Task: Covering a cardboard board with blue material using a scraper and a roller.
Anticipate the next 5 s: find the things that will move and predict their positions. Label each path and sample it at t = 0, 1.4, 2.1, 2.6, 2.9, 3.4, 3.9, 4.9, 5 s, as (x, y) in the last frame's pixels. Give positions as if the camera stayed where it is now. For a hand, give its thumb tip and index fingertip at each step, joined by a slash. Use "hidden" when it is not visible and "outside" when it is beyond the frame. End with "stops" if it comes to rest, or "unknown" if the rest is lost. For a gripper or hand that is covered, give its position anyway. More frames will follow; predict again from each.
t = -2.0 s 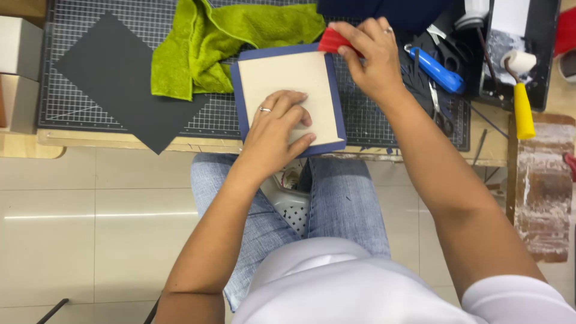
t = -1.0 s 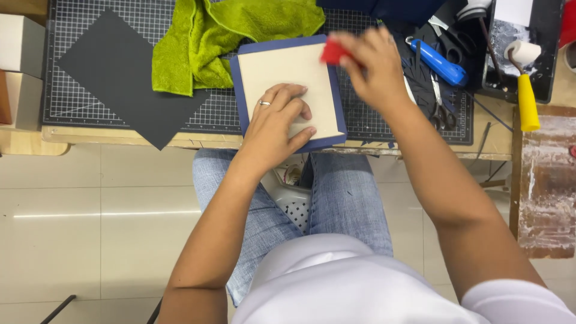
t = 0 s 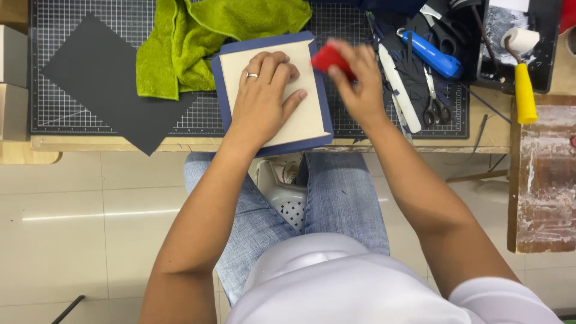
red plastic scraper: (330, 60) (350, 96) (345, 77) (332, 16) (339, 51) (318, 39) (334, 111) (384, 117) (429, 94)
left hand: (304, 94)/(292, 77) (305, 93)/(293, 76) (304, 93)/(292, 76) (304, 94)/(292, 77) (303, 94)/(291, 77) (301, 90)/(292, 76) (302, 90)/(292, 76) (294, 72)/(288, 64) (279, 48)/(272, 18)
right hand: (331, 68)/(331, 44) (339, 98)/(354, 90) (334, 78)/(348, 71) outside/(337, 3) (342, 56)/(332, 52) (324, 46)/(313, 18) (343, 116)/(331, 96) (378, 127)/(390, 108) (423, 105)/(445, 80)

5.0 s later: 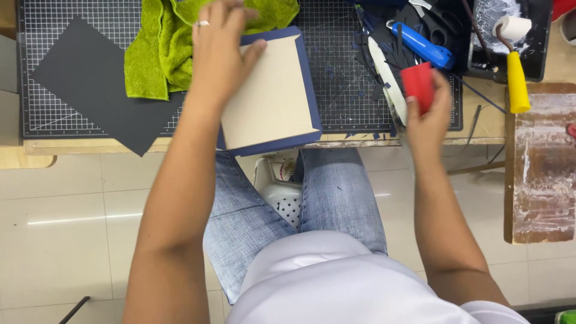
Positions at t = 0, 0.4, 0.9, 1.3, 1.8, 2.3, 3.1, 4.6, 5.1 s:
cardboard box covered in blue paper: (260, 91) (246, 112) (109, 148) (166, 152) (268, 114) (290, 90) (283, 90) (278, 94) (276, 94)
red plastic scraper: (418, 86) (422, 94) (422, 94) (422, 94) (422, 94) (422, 94) (425, 80) (305, 36) (349, 130)
left hand: (264, 45)/(255, 15) (211, 69)/(203, 72) (51, 174)/(32, 178) (115, 147)/(108, 155) (301, 84)/(297, 78) (243, 82)/(215, 48) (259, 32)/(277, 6) (297, 77)/(296, 53) (299, 75)/(296, 53)
right hand: (413, 97)/(434, 72) (340, 94)/(340, 73) (315, 79)/(340, 45) (278, 87)/(289, 41) (323, 102)/(319, 81) (357, 104)/(353, 95) (420, 88)/(440, 76) (321, 42)/(307, 26) (362, 128)/(346, 122)

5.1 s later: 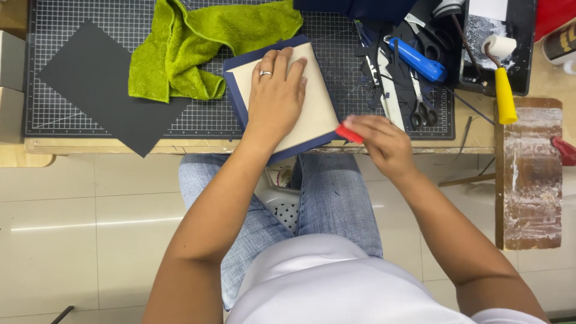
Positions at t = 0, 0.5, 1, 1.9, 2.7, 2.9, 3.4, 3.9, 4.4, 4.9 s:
cardboard box covered in blue paper: (282, 98) (281, 98) (277, 98) (280, 107) (293, 111) stops
red plastic scraper: (350, 134) (363, 117) stops
yellow-handled glue roller: (502, 80) (502, 80) (515, 56) (525, 30) (357, 107) (337, 78) (337, 77) (382, 132) (366, 115) (370, 115)
left hand: (304, 81)/(302, 61) (333, 112)/(334, 68) (347, 107)/(341, 62) (346, 104)/(331, 62) (307, 15)/(319, 27) (294, 5)/(314, 25) outside/(300, 19) outside/(309, 19) outside/(314, 7) outside
right hand: (363, 132)/(348, 126) (420, 98)/(439, 74) (507, 67)/(518, 56) (517, 46)/(535, 26) (368, 126)/(365, 102) (346, 97)/(343, 72) (348, 95)/(346, 72) (396, 151)/(393, 127) (377, 133)/(376, 109) (379, 136)/(378, 109)

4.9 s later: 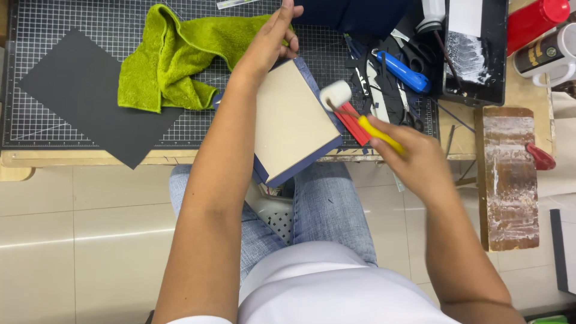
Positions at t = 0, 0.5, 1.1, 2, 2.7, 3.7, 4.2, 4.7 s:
red plastic scraper: (353, 125) (353, 125) (353, 125) (353, 125) (350, 115) (345, 126) (295, 65) (365, 141)
yellow-handled glue roller: (365, 123) (395, 141) (389, 131) (486, 81) (479, 74) stops
left hand: (286, 2)/(304, 10) (287, 4)/(305, 11) (285, 0)/(306, 10) (353, 84)/(357, 40) (204, 67)/(164, 36) (295, 114)/(293, 94) stops
right hand: (374, 143)/(371, 117) (408, 162)/(404, 137) (396, 151)/(396, 127) (483, 88)/(493, 76) (345, 125)/(359, 105) (341, 132)/(340, 122) (305, 72)/(297, 61) (365, 148)/(364, 136)

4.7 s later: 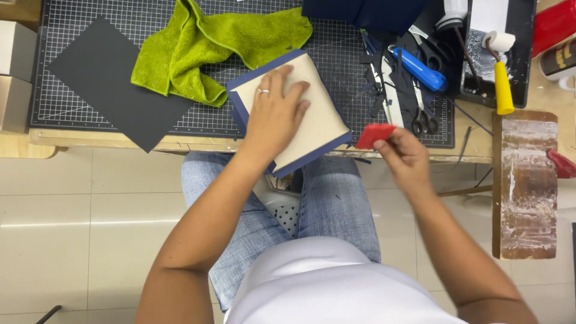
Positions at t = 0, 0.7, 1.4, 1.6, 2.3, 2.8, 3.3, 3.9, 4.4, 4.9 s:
cardboard box covered in blue paper: (289, 112) (312, 108) (316, 112) (316, 111) (316, 112) stops
red plastic scraper: (374, 136) (384, 54) (325, 74) (325, 85) (318, 73) (311, 74) (308, 79) (288, 56) (277, 72) (272, 76)
left hand: (305, 104)/(304, 86) (321, 101)/(322, 30) (307, 83)/(314, 60) (305, 84)/(314, 60) (303, 82)/(313, 60) (306, 96)/(300, 85) (323, 129)/(316, 112) (318, 128)/(309, 115) (315, 127)/(303, 123) (314, 127)/(304, 120)
right hand: (374, 143)/(374, 131) (387, 65)/(395, 33) (356, 90)/(335, 74) (365, 97)/(337, 81) (353, 88)/(331, 69) (344, 89)/(325, 71) (347, 80)/(332, 77) (329, 66)/(312, 49) (316, 86)/(299, 69) (315, 88)/(296, 72)

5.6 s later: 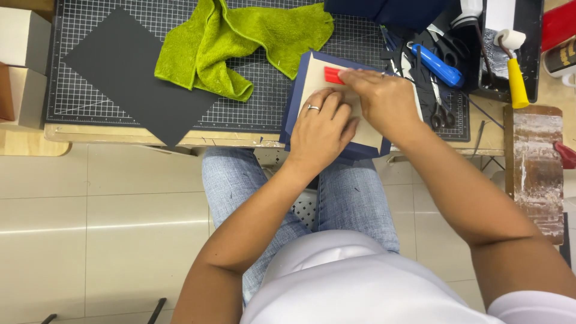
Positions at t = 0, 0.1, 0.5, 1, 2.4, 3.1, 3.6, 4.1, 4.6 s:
cardboard box covered in blue paper: (339, 106) (342, 107) (344, 105) (346, 105) (327, 93) stops
red plastic scraper: (334, 76) (346, 65) (362, 55) (362, 70) (395, 96) (358, 41) (376, 103) (377, 109) (377, 108)
left hand: (356, 119)/(346, 109) (357, 119)/(346, 111) (357, 120)/(348, 110) (359, 120)/(348, 111) (320, 79)/(306, 73) (337, 70)/(331, 60) stops
right hand: (355, 81)/(343, 78) (381, 73)/(352, 62) (397, 65)/(372, 53) (389, 85)/(369, 70) (402, 103)/(395, 89) (368, 48)/(361, 23) (387, 107)/(383, 87) (391, 109)/(381, 94) (391, 107)/(380, 95)

